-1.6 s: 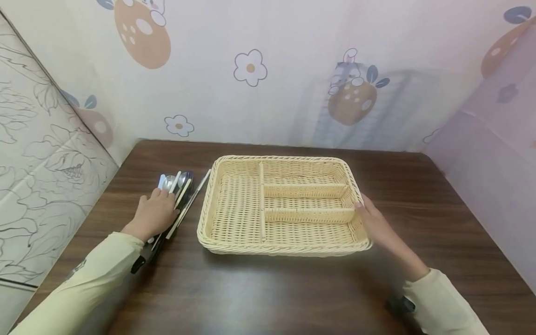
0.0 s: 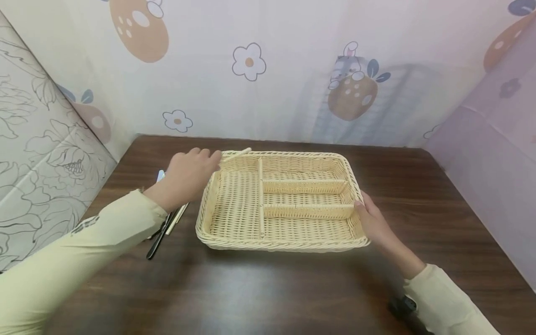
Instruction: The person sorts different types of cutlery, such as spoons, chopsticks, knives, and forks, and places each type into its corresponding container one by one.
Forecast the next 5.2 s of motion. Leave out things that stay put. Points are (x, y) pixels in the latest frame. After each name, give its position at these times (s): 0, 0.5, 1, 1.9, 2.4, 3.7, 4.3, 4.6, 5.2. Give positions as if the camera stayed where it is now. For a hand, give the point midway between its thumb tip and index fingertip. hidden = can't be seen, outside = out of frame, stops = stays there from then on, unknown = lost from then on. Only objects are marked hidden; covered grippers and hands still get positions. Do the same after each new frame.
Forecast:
cream-handled metal chopstick: (213, 163) (255, 167) (293, 172) (306, 197) (303, 202) stops
left hand: (223, 167) (261, 166) (296, 171) (318, 195) (313, 197) (199, 174) (174, 197) (174, 196) (177, 181)

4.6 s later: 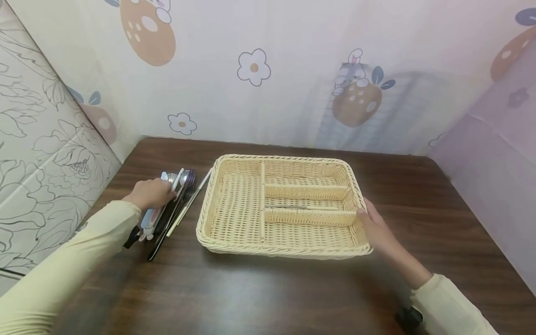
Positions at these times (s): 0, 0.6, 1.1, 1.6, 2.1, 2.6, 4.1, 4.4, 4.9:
white-handled metal chopstick: (168, 196) (166, 183) (196, 175) (225, 174) (250, 170) (276, 176) (308, 198) (306, 202) (303, 203)
left hand: (177, 197) (179, 183) (205, 178) (234, 176) (259, 174) (285, 179) (326, 197) (326, 199) (294, 176)

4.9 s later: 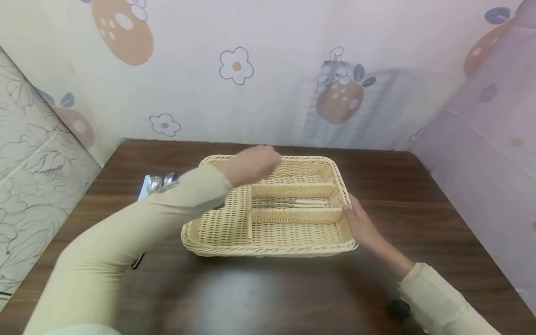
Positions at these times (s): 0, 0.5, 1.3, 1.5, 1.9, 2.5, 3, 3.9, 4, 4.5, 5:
white-handled metal chopstick: (180, 196) (180, 196) (181, 196) (180, 196) (176, 195) (171, 178) (208, 173) (294, 189) (296, 191) (293, 200) (290, 202)
left hand: (279, 174) (186, 192) (185, 199) (188, 198) (180, 197) (172, 184) (207, 179) (289, 191) (293, 194) (299, 200) (297, 202)

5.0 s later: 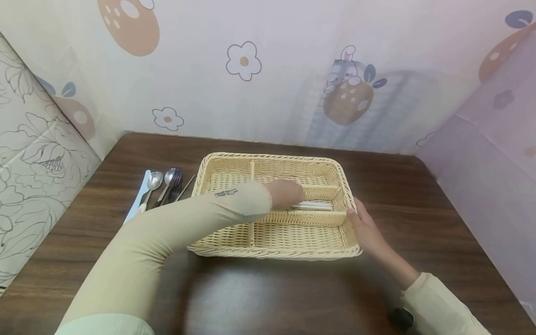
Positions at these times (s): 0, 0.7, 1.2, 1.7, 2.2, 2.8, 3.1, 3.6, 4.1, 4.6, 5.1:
cream-handled metal chopstick: (182, 195) (182, 195) (182, 195) (171, 207) (170, 206) (164, 190) (170, 180) (215, 171) (265, 179) (294, 191) (290, 200)
left hand: (300, 204) (296, 197) (201, 173) (179, 204) (181, 204) (175, 189) (180, 179) (220, 172) (266, 177) (298, 193) (305, 200)

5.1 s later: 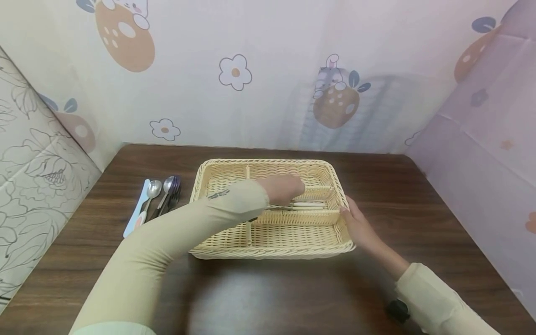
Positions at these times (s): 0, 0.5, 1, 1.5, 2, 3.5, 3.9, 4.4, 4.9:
purple-tinted metal fork: (165, 207) (165, 207) (165, 207) (165, 207) (165, 207) (153, 223) (152, 217) (168, 188) (216, 184)
left hand: (299, 200) (301, 201) (303, 202) (261, 180) (161, 188) (170, 202) (166, 195) (182, 176) (226, 172)

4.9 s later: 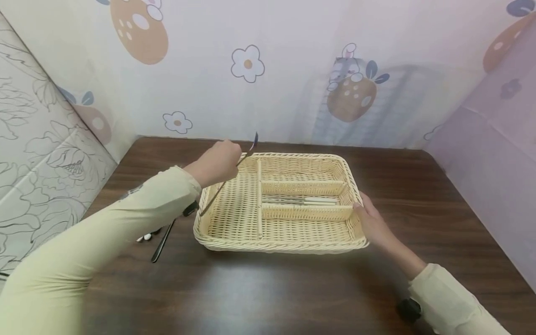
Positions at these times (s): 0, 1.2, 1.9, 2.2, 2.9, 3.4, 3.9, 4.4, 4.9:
purple-tinted metal fork: (226, 179) (234, 196) (233, 199) stops
black metal fork: (171, 225) (171, 225) (171, 225) (171, 225) (171, 225) (166, 219) (168, 220) (170, 215) (176, 187)
left hand: (236, 167) (242, 189) (243, 190) (241, 192) (206, 177) (183, 205) (186, 204) (184, 198) (191, 175)

